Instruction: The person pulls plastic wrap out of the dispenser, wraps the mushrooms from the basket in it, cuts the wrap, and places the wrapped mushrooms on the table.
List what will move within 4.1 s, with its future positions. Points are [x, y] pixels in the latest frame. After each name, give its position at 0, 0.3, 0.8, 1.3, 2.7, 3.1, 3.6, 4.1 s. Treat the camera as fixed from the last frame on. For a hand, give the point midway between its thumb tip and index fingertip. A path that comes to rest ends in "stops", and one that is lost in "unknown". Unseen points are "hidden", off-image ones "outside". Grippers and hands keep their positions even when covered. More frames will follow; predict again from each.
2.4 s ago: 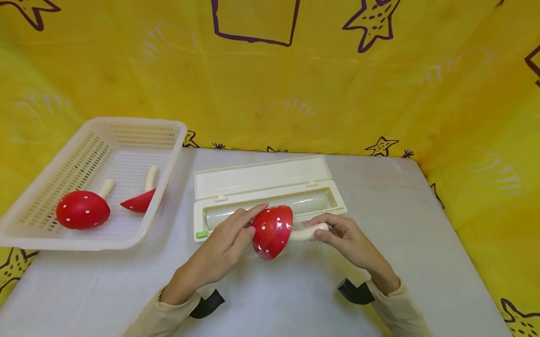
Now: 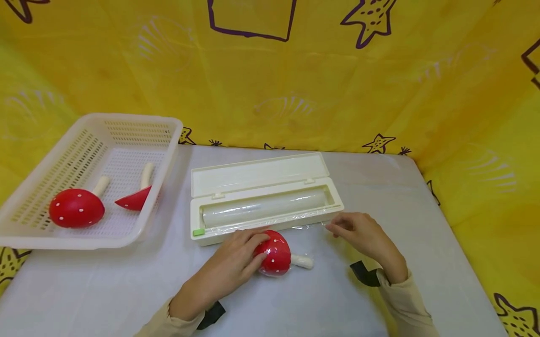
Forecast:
clear plastic wrap sheet: [288, 242] [284, 243] [273, 242] [249, 248] stops
left hand: [264, 251] [257, 248] [218, 224] [206, 220] [201, 221] stops
right hand: [327, 231] [319, 230] [280, 227] [234, 225] [193, 234] [192, 235] [207, 232] [213, 230]

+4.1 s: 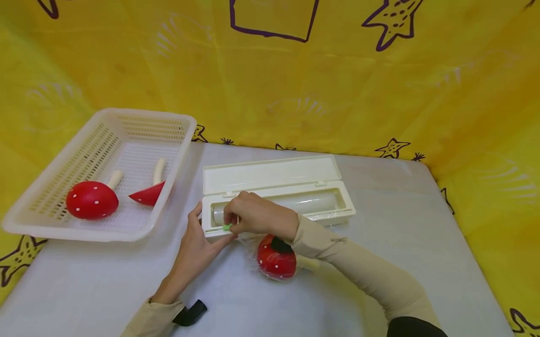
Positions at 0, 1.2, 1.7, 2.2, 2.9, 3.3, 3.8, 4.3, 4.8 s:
red spotted toy mushroom: [279, 259] [279, 259] [279, 259] [279, 259] [279, 259] [279, 259] [279, 259] [273, 315] [278, 305]
clear plastic wrap sheet: [264, 249] [264, 249] [264, 249] [264, 249] [264, 249] [264, 249] [289, 247] [303, 279] [306, 278]
left hand: [213, 221] [214, 220] [215, 220] [214, 220] [214, 219] [232, 233] [238, 245] [267, 293] [278, 300]
right hand: [224, 229] [297, 219] [320, 217] [332, 215] [353, 214] [329, 221] [331, 232] [326, 243] [327, 238]

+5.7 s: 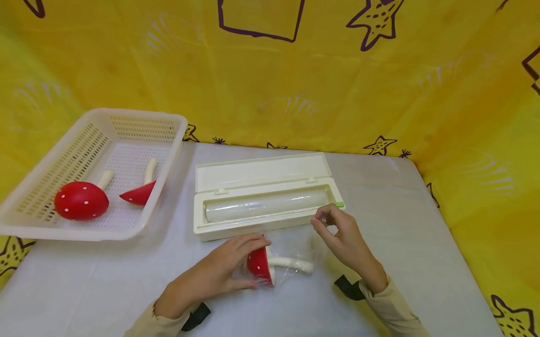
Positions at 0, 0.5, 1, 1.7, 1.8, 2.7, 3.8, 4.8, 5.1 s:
red spotted toy mushroom: [268, 264] [272, 259] [271, 259] [269, 255] [268, 256] [270, 251] [269, 252] [269, 254] [277, 259]
clear plastic wrap sheet: [288, 256] [280, 255] [277, 257] [271, 255] [270, 256] [271, 252] [270, 256] [270, 257] [278, 261]
left hand: [261, 269] [267, 247] [262, 238] [247, 233] [247, 236] [251, 253] [256, 258] [252, 255] [254, 262]
right hand: [313, 224] [291, 238] [275, 257] [279, 253] [278, 254] [282, 260] [270, 280] [280, 255] [289, 261]

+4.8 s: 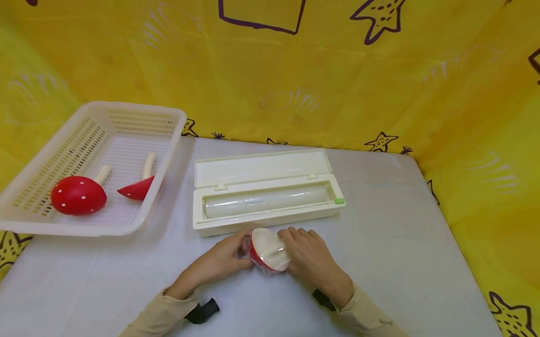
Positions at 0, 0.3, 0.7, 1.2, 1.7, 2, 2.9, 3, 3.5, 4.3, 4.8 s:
red spotted toy mushroom: [269, 251] [278, 257] [284, 253] [280, 249] [320, 235] [350, 226] [376, 216] stops
white plastic wrap dispenser: [267, 193] [267, 193] [267, 193] [267, 193] [267, 191] [266, 191] [267, 193] [266, 193] [266, 192] [270, 169] [271, 162]
clear plastic wrap sheet: [270, 254] [278, 258] [281, 255] [279, 251] [320, 237] [350, 228] [382, 225] stops
roll of clear plastic wrap: [267, 201] [267, 201] [267, 201] [267, 201] [267, 201] [267, 201] [267, 201] [267, 201] [267, 201] [269, 176] [269, 168]
left hand: [252, 251] [253, 259] [260, 262] [253, 254] [239, 236] [217, 233] [211, 221] [209, 220] [208, 221] [212, 182] [214, 171]
right hand: [280, 252] [289, 258] [294, 255] [291, 248] [333, 238] [363, 228] [315, 206] [314, 206] [313, 205] [310, 183] [309, 174]

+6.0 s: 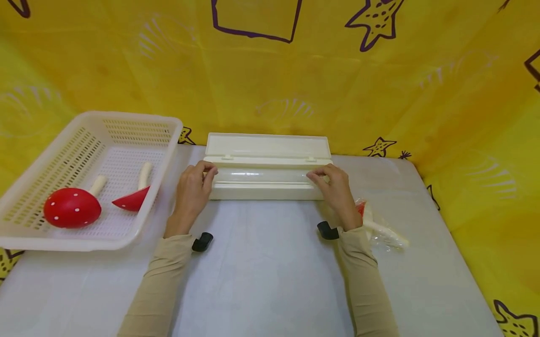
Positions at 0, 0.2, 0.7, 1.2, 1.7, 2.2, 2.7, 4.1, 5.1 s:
roll of clear plastic wrap: [266, 176] [266, 176] [267, 176] [267, 176] [268, 176] [268, 176] [268, 176] [270, 175] [270, 165]
left hand: [210, 169] [213, 169] [218, 179] [214, 169] [218, 173] [219, 178] [219, 177] [217, 170] [216, 153]
right hand: [307, 176] [309, 176] [310, 175] [314, 170] [313, 170] [315, 171] [312, 181] [321, 171] [319, 155]

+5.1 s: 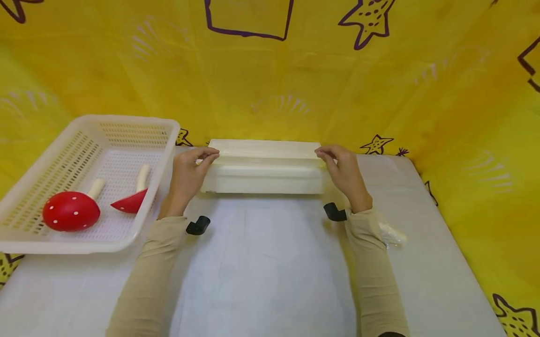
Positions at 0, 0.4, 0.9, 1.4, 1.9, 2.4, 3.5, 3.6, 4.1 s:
roll of clear plastic wrap: [267, 165] [265, 164] [265, 164] [265, 168] [266, 174] [265, 171] [266, 156] [266, 155] [267, 145]
left hand: [213, 154] [212, 149] [212, 150] [210, 157] [209, 161] [209, 156] [207, 129] [206, 126] [200, 112]
right hand: [315, 153] [314, 150] [316, 150] [318, 156] [319, 161] [321, 155] [323, 132] [325, 129] [331, 113]

